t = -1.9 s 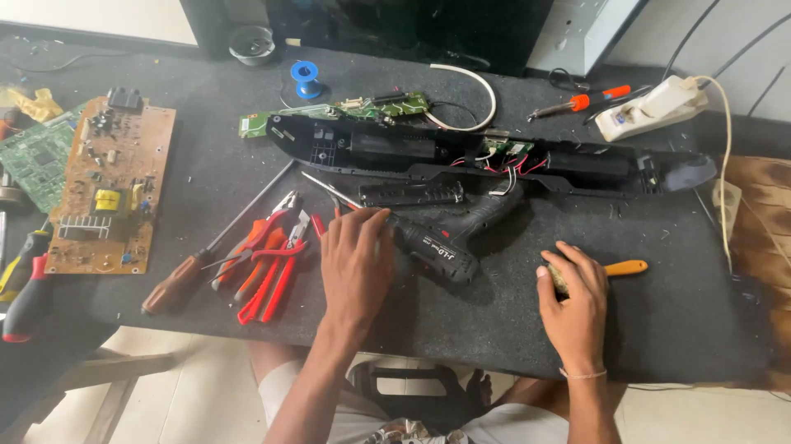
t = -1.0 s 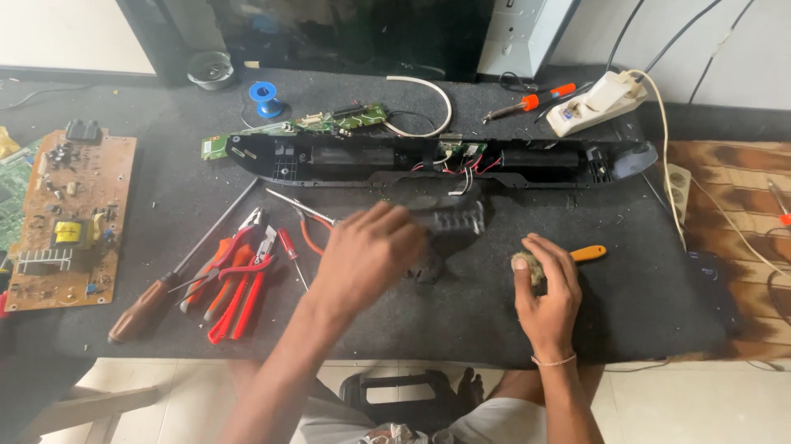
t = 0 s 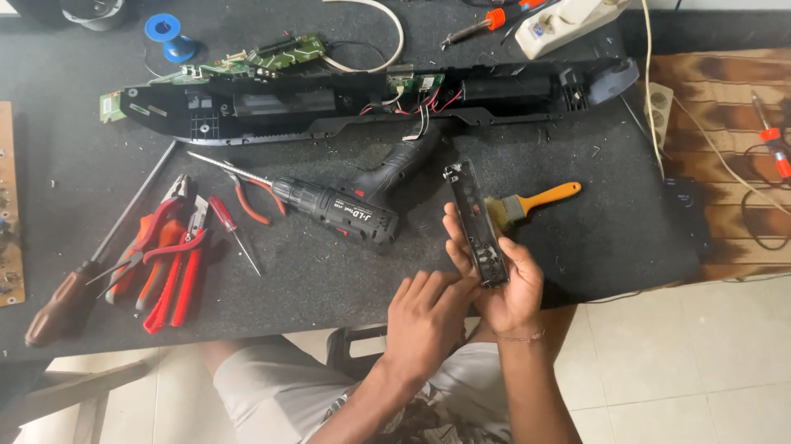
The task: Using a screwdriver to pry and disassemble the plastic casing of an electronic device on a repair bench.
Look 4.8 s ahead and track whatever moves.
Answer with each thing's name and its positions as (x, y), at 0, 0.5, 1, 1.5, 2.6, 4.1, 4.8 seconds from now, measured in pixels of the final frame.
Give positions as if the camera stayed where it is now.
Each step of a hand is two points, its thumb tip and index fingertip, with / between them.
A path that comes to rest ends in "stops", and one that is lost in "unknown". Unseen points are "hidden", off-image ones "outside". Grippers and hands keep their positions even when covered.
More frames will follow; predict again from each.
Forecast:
small red-handled screwdriver: (234, 233) (234, 233) (234, 233) (234, 233) (234, 233) (415, 282) (420, 279)
left hand: (471, 287)/(473, 278) (476, 292)/(472, 288) (469, 288)/(459, 298) (469, 295)/(462, 296) (411, 298)/(416, 292) (395, 287)/(408, 273) (410, 285)/(410, 272)
right hand: (503, 239)/(480, 204) (491, 247)/(474, 207) (488, 251)/(476, 212) (484, 259)/(478, 217) (490, 249)/(481, 213) (495, 233)/(475, 195) (491, 233)/(472, 198)

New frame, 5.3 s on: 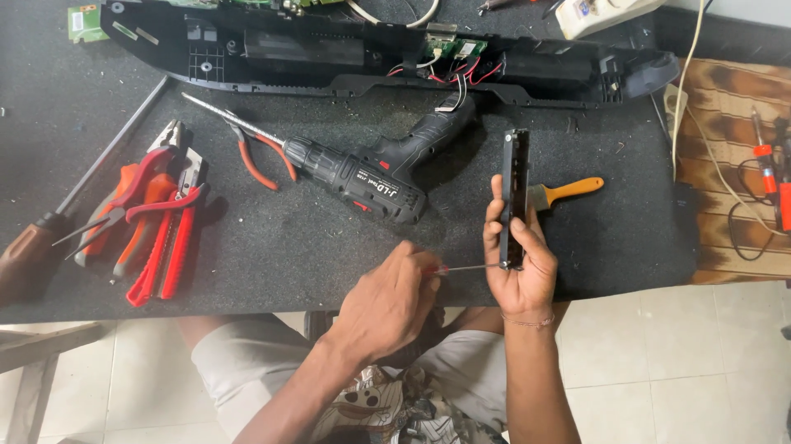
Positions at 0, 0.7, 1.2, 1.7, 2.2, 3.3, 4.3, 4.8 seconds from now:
left hand: (436, 280)/(434, 262) (425, 277)/(424, 248) (430, 265)/(419, 244) (433, 264)/(417, 270) (442, 267)/(415, 282) (433, 261)/(419, 256) (441, 269)/(420, 273) (435, 282)/(427, 262)

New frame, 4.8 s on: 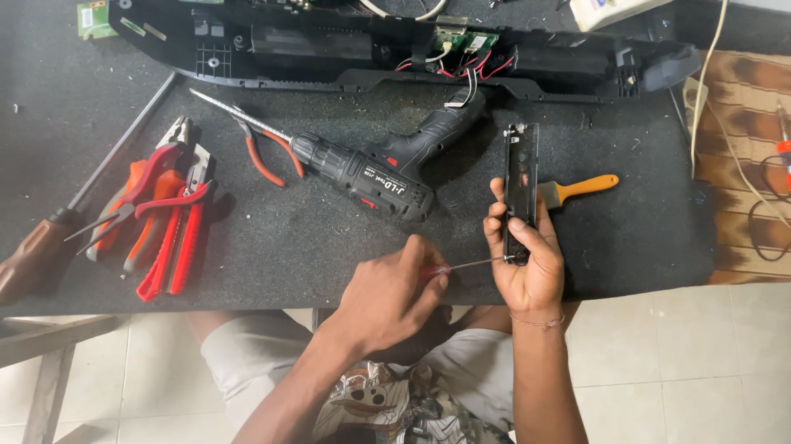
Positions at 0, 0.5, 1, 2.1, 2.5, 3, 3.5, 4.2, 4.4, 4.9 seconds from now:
narrow black plastic panel: (520, 194) (520, 195) (524, 194) (520, 197) (508, 209) (479, 227) (472, 225) (499, 211) stops
small red-handled screwdriver: (449, 269) (452, 271) (452, 267) (449, 274) (410, 225) (416, 185) (427, 188) (412, 211) stops
left hand: (443, 280)/(434, 260) (448, 271)/(436, 266) (445, 258)/(419, 276) (440, 255)/(423, 282) (388, 228)/(407, 242) (449, 194)/(442, 179) (430, 192)/(428, 182) (404, 221)/(400, 214) stops
right hand: (510, 224)/(524, 180) (510, 226)/(525, 181) (513, 226)/(527, 181) (512, 230)/(523, 188) (504, 246)/(516, 190) (482, 260)/(494, 203) (478, 259)/(483, 200) (504, 247)/(501, 192) stops

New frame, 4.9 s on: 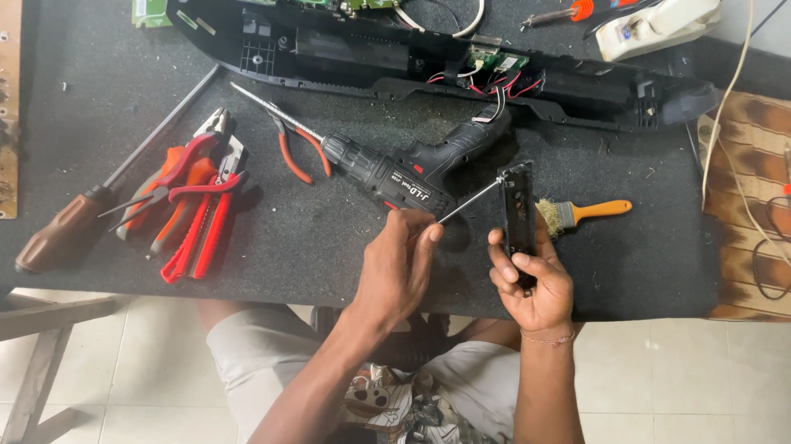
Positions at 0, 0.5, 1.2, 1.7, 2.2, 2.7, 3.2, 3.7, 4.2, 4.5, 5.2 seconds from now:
small red-handled screwdriver: (440, 222) (427, 211) (424, 202) (430, 203) (414, 202) (422, 209) (427, 210) (426, 215) (423, 211) stops
left hand: (435, 229)/(431, 219) (407, 228)/(409, 214) (398, 201)/(404, 230) (398, 206)/(406, 240) (386, 203)/(393, 200) (408, 213)/(405, 217) (416, 220)/(410, 208) (409, 212)/(413, 239) (415, 220)/(411, 212) (412, 214)/(419, 230) (415, 215)/(412, 219)
right hand: (517, 261)/(526, 210) (509, 259)/(520, 209) (506, 256)/(520, 206) (511, 257)/(521, 210) (507, 259)/(514, 210) (509, 260)/(518, 213) (509, 258)/(517, 211) (510, 259)/(510, 212) (509, 257)/(507, 210) stops

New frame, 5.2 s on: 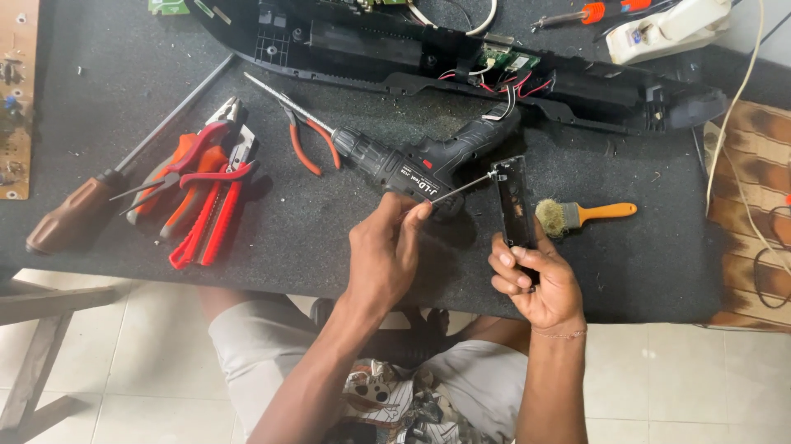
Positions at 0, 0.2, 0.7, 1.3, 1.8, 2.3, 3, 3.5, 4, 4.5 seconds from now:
narrow black plastic panel: (515, 220) (521, 222) (515, 220) (520, 217) (520, 219) (518, 219) (520, 218) (519, 219) (520, 216) (500, 227)
small red-handled screwdriver: (433, 203) (436, 211) (433, 202) (438, 204) (433, 206) (432, 202) (434, 206) (433, 208) (433, 203) (429, 187)
small silver screw: hidden hidden hidden (498, 171) (496, 174) (494, 174) (497, 173) (494, 174) (496, 169) (470, 187)
left hand: (424, 209)/(421, 213) (424, 205)/(426, 236) (424, 211)/(419, 203) (431, 218)/(417, 198) (418, 205)/(410, 223) (422, 217)/(412, 206) (429, 227)/(410, 203) (414, 200)/(418, 232) (411, 195)/(422, 227) (457, 209)/(434, 184)
right hand: (514, 254)/(511, 207) (518, 255)/(517, 213) (515, 253)/(510, 205) (518, 252)/(517, 209) (516, 254)/(514, 211) (516, 252)/(516, 215) (517, 253)/(519, 219) (518, 253)/(520, 221) (521, 250)/(522, 218) (506, 262)/(499, 212)

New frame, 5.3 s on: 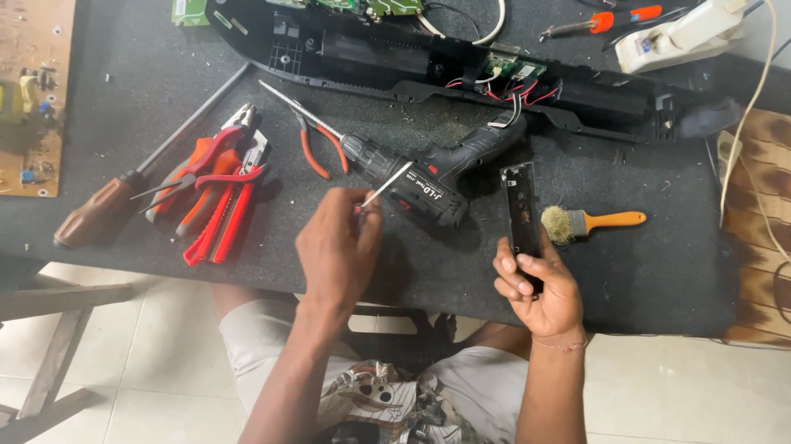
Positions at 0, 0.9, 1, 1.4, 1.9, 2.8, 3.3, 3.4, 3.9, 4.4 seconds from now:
narrow black plastic panel: (523, 226) (542, 187) (540, 189) (549, 182) (551, 182) (554, 184) (554, 186) (555, 184) (568, 192) (570, 205)
small red-handled screwdriver: (366, 205) (348, 217) (381, 235) (450, 256) (459, 251) (457, 246) (454, 248) (453, 248) (453, 247) (445, 245)
left hand: (373, 202)/(368, 196) (359, 218)/(347, 201) (395, 239)/(383, 221) (461, 262)/(449, 254) (464, 255)/(444, 257) (461, 251)/(440, 256) (458, 251)/(438, 257) (457, 251)/(438, 256) stops
right hand: (520, 261)/(519, 222) (533, 206)/(510, 199) (532, 210)/(511, 201) (529, 228)/(514, 191) (521, 231)/(513, 189) (541, 219)/(509, 189) (540, 220)/(508, 192) (539, 220)/(508, 190) (533, 231)/(512, 196) (502, 234)/(498, 211)

